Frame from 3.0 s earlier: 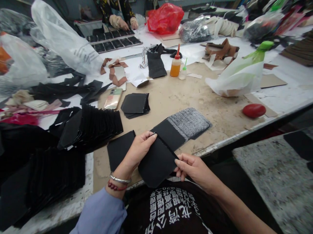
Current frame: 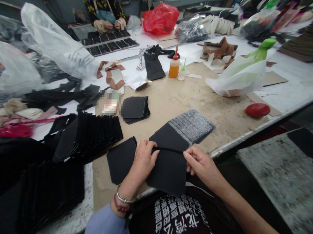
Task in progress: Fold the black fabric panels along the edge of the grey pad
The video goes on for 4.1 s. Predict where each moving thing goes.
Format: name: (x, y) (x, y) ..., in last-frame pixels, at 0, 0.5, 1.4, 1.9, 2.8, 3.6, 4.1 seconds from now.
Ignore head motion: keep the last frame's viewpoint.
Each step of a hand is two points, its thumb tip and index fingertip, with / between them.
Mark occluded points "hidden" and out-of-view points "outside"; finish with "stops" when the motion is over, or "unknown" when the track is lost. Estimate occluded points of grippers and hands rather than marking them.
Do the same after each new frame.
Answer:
black fabric panel: (166, 171) (162, 159) (156, 145) (154, 146) (154, 145) (155, 144) (155, 143)
left hand: (156, 151)/(158, 147) (157, 136)/(160, 136) (170, 153)/(171, 143) (170, 154)/(170, 144) (170, 154)/(175, 143) (169, 155)/(177, 150) (165, 159)/(181, 156)
right hand: (184, 152)/(186, 160) (182, 154)/(182, 164) (179, 152)/(179, 157) (182, 149)/(182, 152) (180, 150)/(180, 152) stops

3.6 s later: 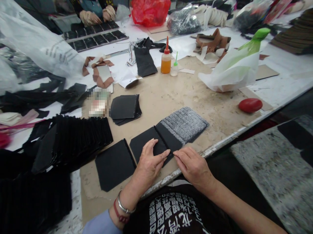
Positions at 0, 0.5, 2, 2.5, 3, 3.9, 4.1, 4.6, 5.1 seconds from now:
black fabric panel: (146, 146) (146, 145) hidden hidden (127, 183) (106, 176) (101, 170) (129, 168) (127, 169)
left hand: (162, 157)/(170, 151) (158, 160)/(173, 157) unknown

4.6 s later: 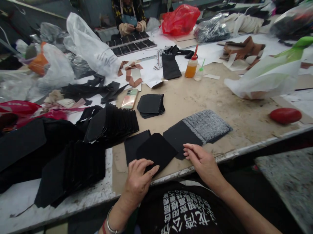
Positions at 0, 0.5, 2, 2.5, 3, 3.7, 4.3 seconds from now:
black fabric panel: (156, 151) (156, 152) (138, 148) (136, 149) stops
black fabric panel: (182, 138) (182, 138) (182, 138) (183, 136) (188, 141) (182, 136) (178, 154)
left hand: (148, 171)/(158, 167) (150, 174)/(159, 168) (158, 143)/(150, 127) (186, 152)/(187, 147) (180, 139)/(184, 145) (176, 133)/(174, 140) (178, 164)/(177, 168)
right hand: (188, 150)/(183, 147) (184, 162)/(174, 154) (176, 151)/(176, 153) (190, 149)/(190, 153) (195, 154)/(190, 149) (190, 146)/(187, 141) (194, 144)/(187, 140)

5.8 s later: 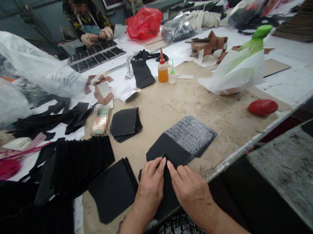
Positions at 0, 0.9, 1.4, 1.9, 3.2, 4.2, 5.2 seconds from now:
left hand: (159, 173)/(167, 160) (160, 171)/(167, 155) (160, 170)/(167, 154) (166, 168)/(167, 154) (178, 177)/(167, 156) (180, 185)/(166, 155) (179, 186)/(166, 156)
right hand: (175, 174)/(169, 164) (176, 172)/(170, 161) (176, 172)/(171, 161) (177, 173)/(173, 162) (190, 196)/(185, 190) (199, 214)/(194, 207) (196, 197)/(183, 183)

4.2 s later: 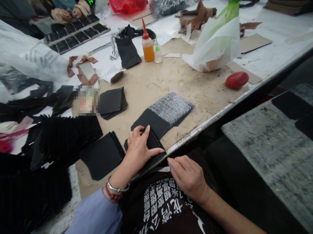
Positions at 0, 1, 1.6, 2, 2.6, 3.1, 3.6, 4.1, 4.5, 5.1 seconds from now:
black fabric panel: (149, 148) (148, 144) (149, 143) (149, 142) (147, 143) (149, 147) (146, 151) (140, 155) (94, 172) (100, 154)
left hand: (160, 148)/(149, 126) (159, 149)/(149, 127) (159, 149)/(149, 127) (161, 149)/(149, 127) (160, 150)/(148, 127) (164, 156)/(148, 127) (143, 134)/(147, 125) (144, 131)/(146, 134) (99, 136)/(105, 137) (124, 140)/(116, 127)
right hand: (172, 164)/(168, 160) (169, 152)/(160, 144) (167, 149)/(157, 145) (167, 149)/(162, 148) (169, 154)/(159, 149) (179, 170)/(166, 163) (156, 137)/(155, 133) (155, 141)/(157, 145) (117, 154)/(126, 162) (137, 142)/(141, 145)

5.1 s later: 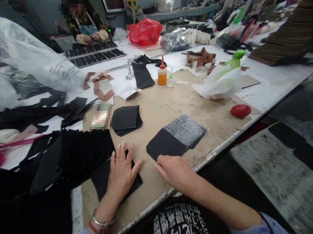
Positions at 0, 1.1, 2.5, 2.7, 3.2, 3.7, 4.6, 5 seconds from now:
black fabric panel: (166, 146) (163, 144) (169, 180) (171, 180) stops
left hand: (139, 161)/(131, 145) (156, 146)/(156, 150) (162, 167)/(169, 153) (164, 164)/(171, 149) (163, 166)/(169, 151) (163, 162)/(170, 149) stops
right hand: (157, 164)/(160, 168) (180, 159)/(176, 151) (176, 167)/(170, 158) (178, 163)/(173, 154) (179, 164)/(173, 156) (180, 163)/(173, 155) stops

